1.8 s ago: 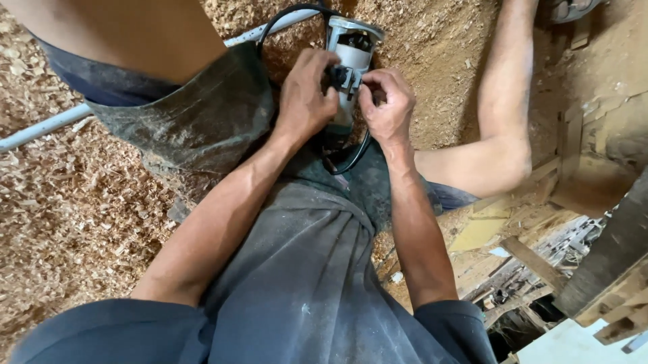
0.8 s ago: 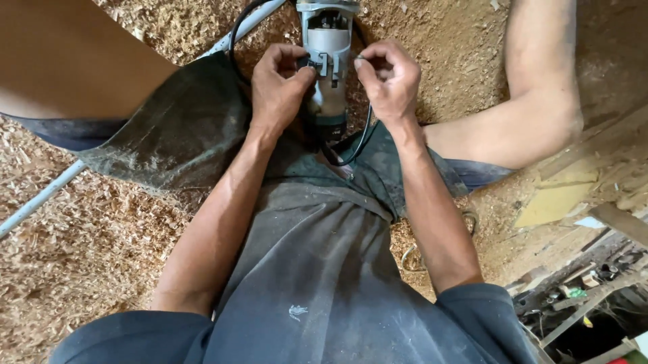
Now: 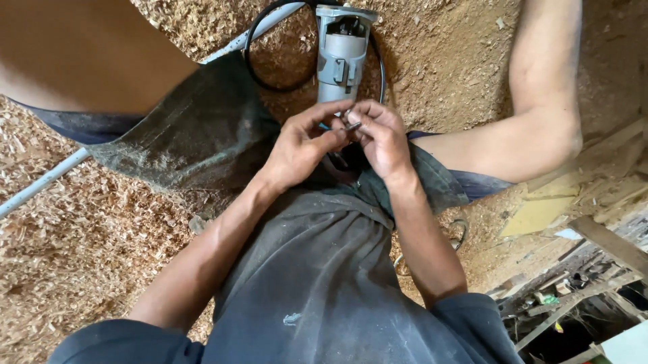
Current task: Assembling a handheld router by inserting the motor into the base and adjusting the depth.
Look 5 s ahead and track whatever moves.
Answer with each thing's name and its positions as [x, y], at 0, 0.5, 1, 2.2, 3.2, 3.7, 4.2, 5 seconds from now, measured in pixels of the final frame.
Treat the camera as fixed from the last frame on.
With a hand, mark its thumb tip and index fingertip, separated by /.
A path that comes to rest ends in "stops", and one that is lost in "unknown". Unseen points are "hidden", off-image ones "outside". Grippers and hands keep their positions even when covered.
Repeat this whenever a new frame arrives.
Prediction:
black clamp knob: hidden hidden [344, 133] [364, 75] stops
small metal bolt: [351, 126] [340, 109] hidden [328, 69] [331, 66] stops
left hand: [344, 134]/[351, 106] [333, 114]/[338, 114] [354, 134]/[357, 97] [325, 73]/[323, 58] [327, 72]/[327, 49] [331, 71]/[329, 64] stops
right hand: [346, 113]/[344, 115] [343, 126]/[340, 114] [352, 118]/[351, 116] [353, 79]/[355, 72] [356, 78]/[362, 70] [365, 73]/[364, 64] [369, 80]/[368, 66] [367, 72]/[370, 64]

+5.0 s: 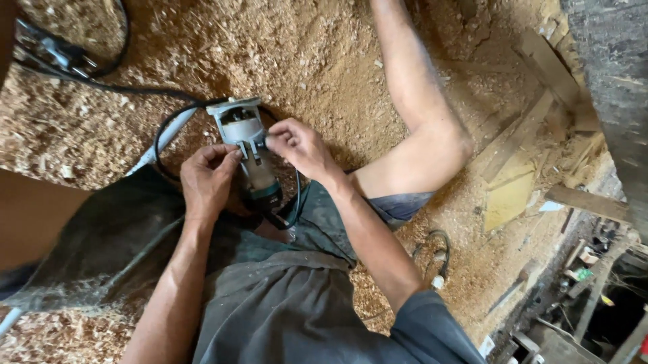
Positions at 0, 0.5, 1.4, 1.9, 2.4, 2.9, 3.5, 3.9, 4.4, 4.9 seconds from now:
left hand: [238, 157]/[235, 152] [236, 157]/[231, 152] [237, 157]/[233, 153] [237, 157]/[234, 152] [235, 157]/[233, 152] [242, 164]/[233, 155] [230, 157]/[229, 157] [235, 155]/[233, 153] [244, 170]/[227, 140] [254, 167]/[218, 133]
right hand: [266, 141]/[271, 133] [266, 149]/[263, 130] [267, 137]/[265, 138] [266, 140]/[272, 144] [267, 136]/[274, 150] [266, 139]/[262, 138] [266, 145]/[267, 142] [262, 144]/[266, 134] [261, 154]/[258, 131] [264, 126]/[264, 136]

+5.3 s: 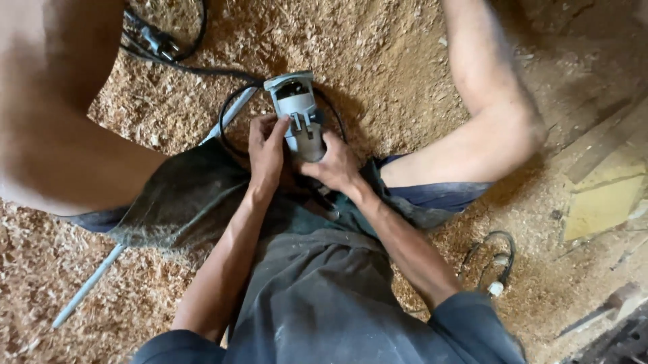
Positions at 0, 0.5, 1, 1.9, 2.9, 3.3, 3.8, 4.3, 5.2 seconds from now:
grey and teal handheld router: [301, 123] [325, 152] [379, 213] [355, 206] [357, 197] [354, 199] [368, 215] [374, 204] [372, 192]
black clamp knob: [316, 117] [355, 159] [399, 230] [372, 213] [370, 207] [366, 210] [371, 239] [378, 220] [376, 214]
left hand: [288, 117]/[278, 115] [320, 157]/[307, 89] [375, 263]/[381, 192] [350, 213]/[351, 199] [346, 208]/[347, 194] [370, 235]/[343, 200] [372, 251]/[352, 220] [372, 225]/[363, 204] [370, 218]/[362, 196]
right hand: [296, 168]/[313, 145] [325, 186]/[360, 132] [347, 228]/[363, 210] [372, 217]/[379, 208] [374, 210]/[379, 202] [359, 212]/[372, 193] [360, 251]/[376, 204] [333, 251]/[391, 195] [381, 220]/[382, 220]

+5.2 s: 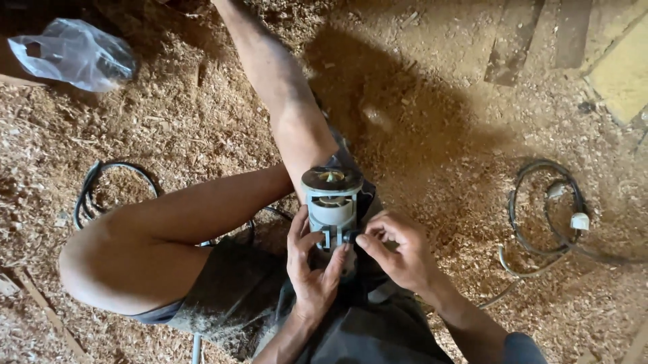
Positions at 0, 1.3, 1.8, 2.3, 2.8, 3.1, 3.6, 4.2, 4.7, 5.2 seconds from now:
left hand: [348, 247]/[323, 236] [345, 244]/[321, 233] [348, 242]/[324, 230] [344, 247]/[300, 213] [342, 245]/[312, 214] [345, 246]/[310, 215] [346, 245]/[317, 213] [345, 247]/[307, 225] stops
right hand: [359, 241]/[366, 237] [351, 239]/[355, 217] [358, 227]/[362, 229] [351, 247]/[356, 224] [351, 241]/[351, 224] [351, 249]/[353, 229] [355, 237]/[357, 238] [355, 236]/[358, 236] [351, 246]/[357, 227] [353, 239]/[356, 234]

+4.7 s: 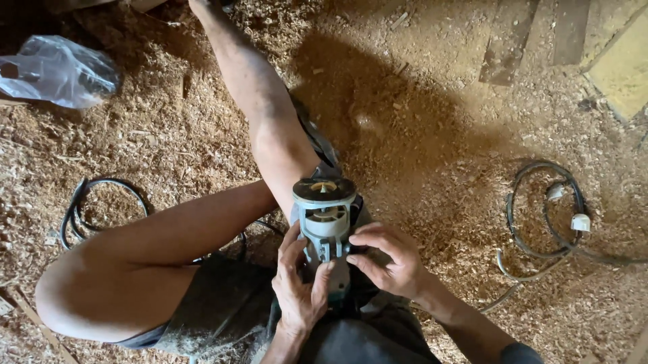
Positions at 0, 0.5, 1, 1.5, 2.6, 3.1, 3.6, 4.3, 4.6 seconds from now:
black clamp knob: [353, 249] [352, 247] [355, 240] [356, 233] [352, 240] [352, 240] [347, 246] [356, 243] [358, 247]
left hand: [334, 262]/[303, 240] [332, 261]/[301, 240] [332, 255]/[301, 236] [322, 252]/[308, 239] [316, 251]/[313, 245] [316, 248]/[313, 246] [318, 269]/[309, 251] [353, 264]/[321, 246] [346, 260]/[317, 250]
right hand: [349, 259]/[353, 241] [350, 253]/[353, 246] [352, 241]/[361, 234] [358, 230]/[363, 242] [354, 244]/[352, 230] [353, 238]/[359, 246] [351, 254]/[349, 239] [362, 239]/[365, 251] [360, 255]/[362, 238]

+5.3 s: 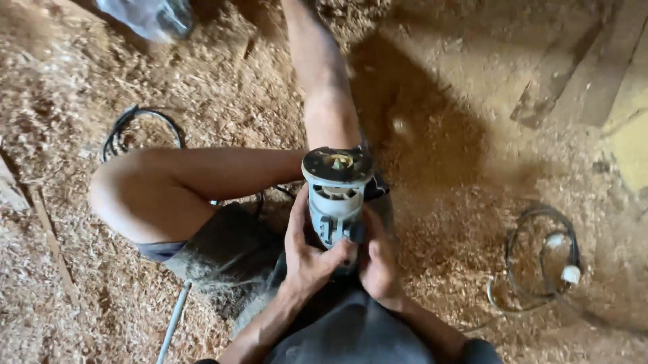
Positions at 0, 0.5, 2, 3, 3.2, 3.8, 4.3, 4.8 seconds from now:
grey and teal handheld router: [336, 205] [338, 211] [337, 213] [328, 211] stops
left hand: [362, 239]/[313, 185] [349, 250]/[315, 186] [361, 248]/[319, 183] [358, 242]/[310, 180] stops
right hand: [373, 247]/[354, 203] [365, 222]/[339, 221] [375, 232]/[389, 200] [358, 228]/[359, 214] [358, 212]/[364, 224] [354, 233]/[355, 213] [359, 229]/[356, 211] [362, 215]/[365, 230]

